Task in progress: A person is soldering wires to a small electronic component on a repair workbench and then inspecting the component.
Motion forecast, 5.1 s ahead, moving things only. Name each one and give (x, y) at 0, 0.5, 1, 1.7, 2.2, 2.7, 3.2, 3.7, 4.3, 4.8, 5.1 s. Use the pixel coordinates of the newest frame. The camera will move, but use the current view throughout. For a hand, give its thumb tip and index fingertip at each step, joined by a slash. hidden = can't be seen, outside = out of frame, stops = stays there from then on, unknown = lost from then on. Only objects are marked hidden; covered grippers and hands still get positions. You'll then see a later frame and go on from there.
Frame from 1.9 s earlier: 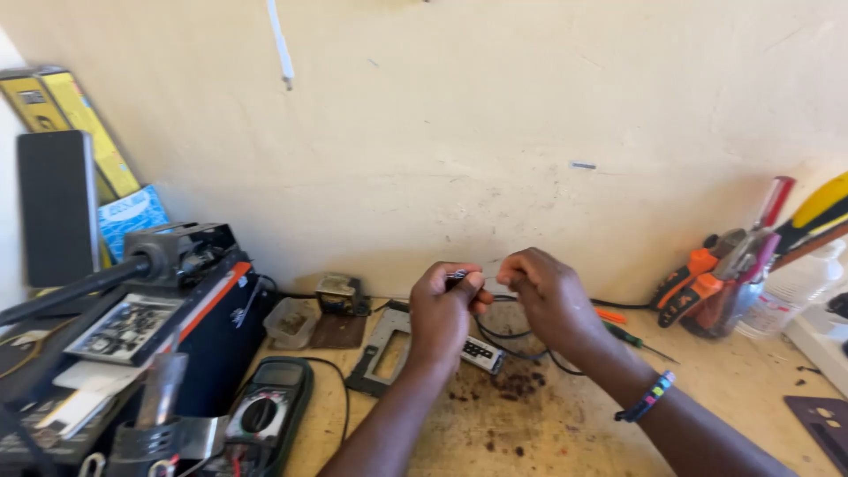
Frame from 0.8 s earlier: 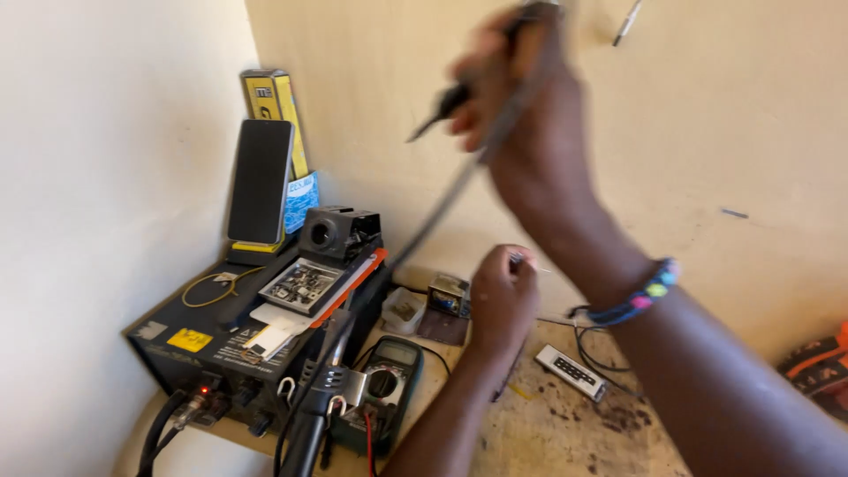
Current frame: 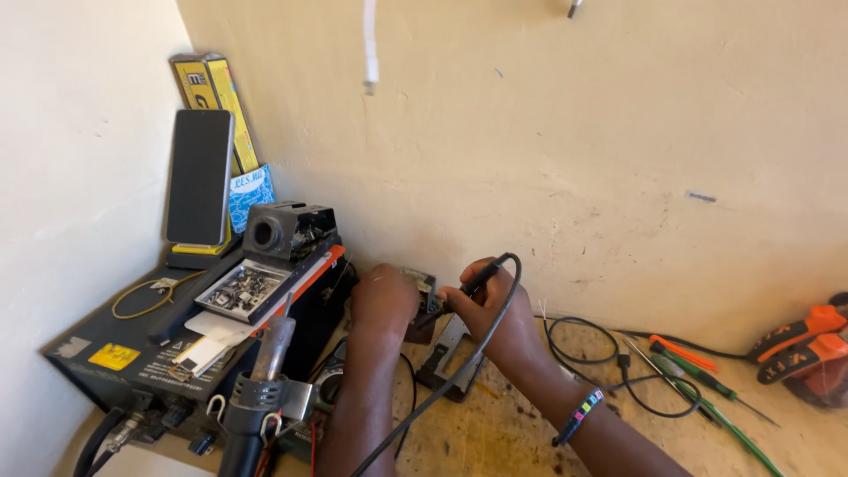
black soldering iron: (470, 286) (479, 291) (482, 291) (605, 270) (643, 304) (645, 312) (644, 315) (635, 316) (643, 308) (638, 310) (636, 310)
small metallic component: hidden hidden hidden hidden (500, 283) (508, 291) (510, 295) (474, 275) (492, 293) (490, 287) hidden
left hand: (405, 286)/(401, 301) (401, 287)/(395, 302) (396, 283)/(394, 301) (408, 300)/(408, 313) (520, 289)/(519, 286) (523, 295)/(530, 290) (529, 300)/(536, 295) (497, 282)/(502, 272) (522, 305)/(519, 303) (521, 288)/(520, 283) (510, 277)/(511, 273)
right hand: (447, 291)/(466, 283) (462, 299)/(461, 291) (466, 298)/(467, 289) (593, 263)/(593, 259) (641, 291)/(642, 294) (632, 298)/(635, 302) (631, 304)/(638, 305) (624, 309)/(628, 306) (647, 295)/(647, 298) (640, 298)/(640, 301) (637, 298)/(637, 301)

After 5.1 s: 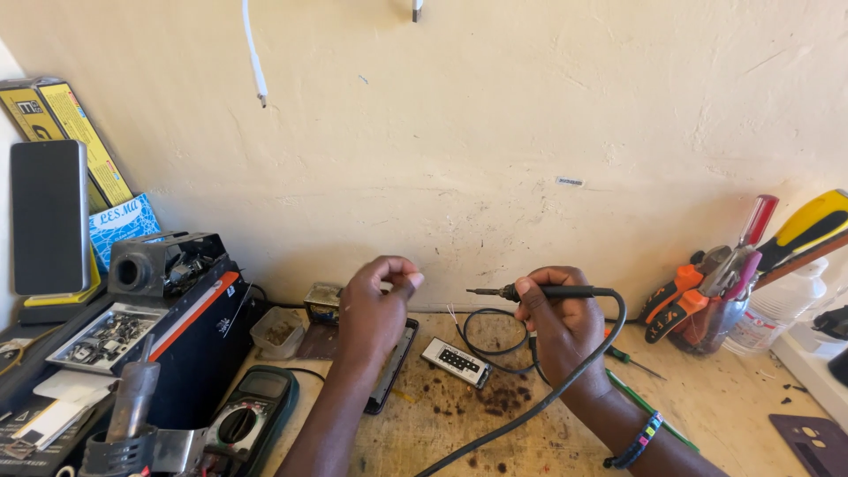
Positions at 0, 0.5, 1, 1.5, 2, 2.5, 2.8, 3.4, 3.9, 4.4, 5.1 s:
black soldering iron: (530, 291) (527, 293) (527, 293) (512, 289) (496, 292) (506, 294) (507, 295) (562, 278) (538, 289) (529, 298) (526, 308)
left hand: (411, 276)/(414, 272) (418, 289)/(420, 295) (420, 291)/(425, 294) (435, 296)/(438, 299) (457, 296)/(458, 305) (450, 290)/(454, 297) (463, 300)/(463, 304) (449, 303)/(446, 300) (448, 313)/(445, 305) (451, 310)/(446, 308) (456, 312)/(441, 315)
right hand: (525, 280)/(528, 283) (523, 283)/(527, 285) (523, 285)/(527, 286) (498, 300)/(503, 286) (483, 323)/(474, 299) (493, 312)/(479, 296) (493, 310)/(479, 296) (582, 244)/(548, 269) (529, 275)/(525, 280) (520, 289)/(514, 290) (513, 300)/(510, 301)

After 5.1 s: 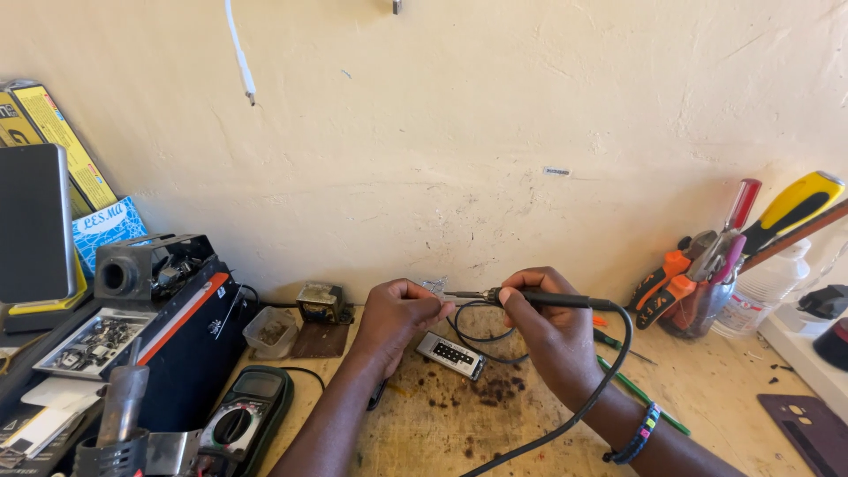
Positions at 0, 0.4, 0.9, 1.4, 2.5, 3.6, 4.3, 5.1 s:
right hand: (504, 290)/(502, 290) (503, 297)/(500, 293) (502, 298)/(500, 294) (500, 308)/(497, 300) (499, 316)/(490, 307) (498, 314)/(491, 304) (497, 314)/(490, 304) (499, 306)/(496, 299)

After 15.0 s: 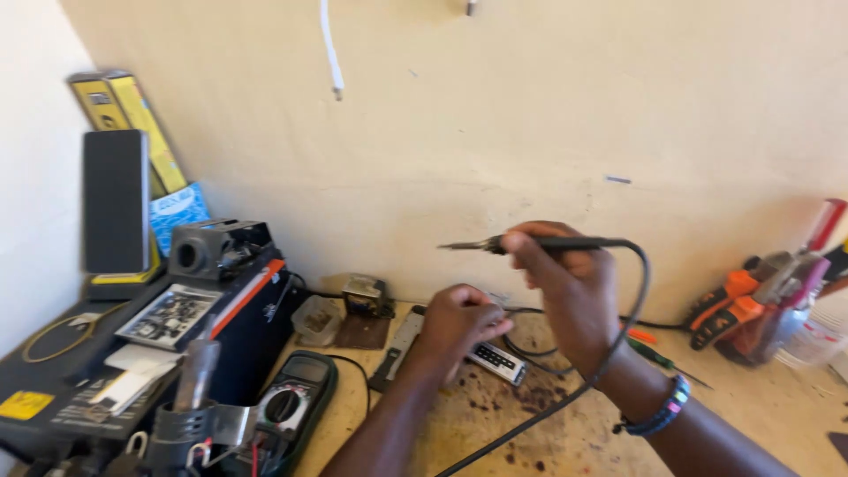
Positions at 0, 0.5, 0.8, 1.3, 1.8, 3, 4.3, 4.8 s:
black soldering iron: (522, 244) (396, 280) (394, 281) (413, 261) (579, 239) (646, 162) (561, 278) (560, 287)
thin black cable with stripped wires: (534, 352) (571, 346) (570, 341) (570, 326) (537, 350) (527, 350) stops
left hand: (501, 312)/(496, 306) (508, 330)/(503, 313) (508, 321)/(507, 307) (507, 317)/(505, 310) (497, 310)/(496, 307) (482, 302)/(472, 310) (474, 309)/(470, 305) (474, 310)/(472, 306)
right hand: (504, 244)/(505, 240) (362, 306)/(367, 312) (366, 291)/(377, 301) (400, 260)/(403, 262) (601, 223)/(574, 241) (644, 176)/(643, 171) (565, 263)/(555, 273) (549, 285)/(555, 279)

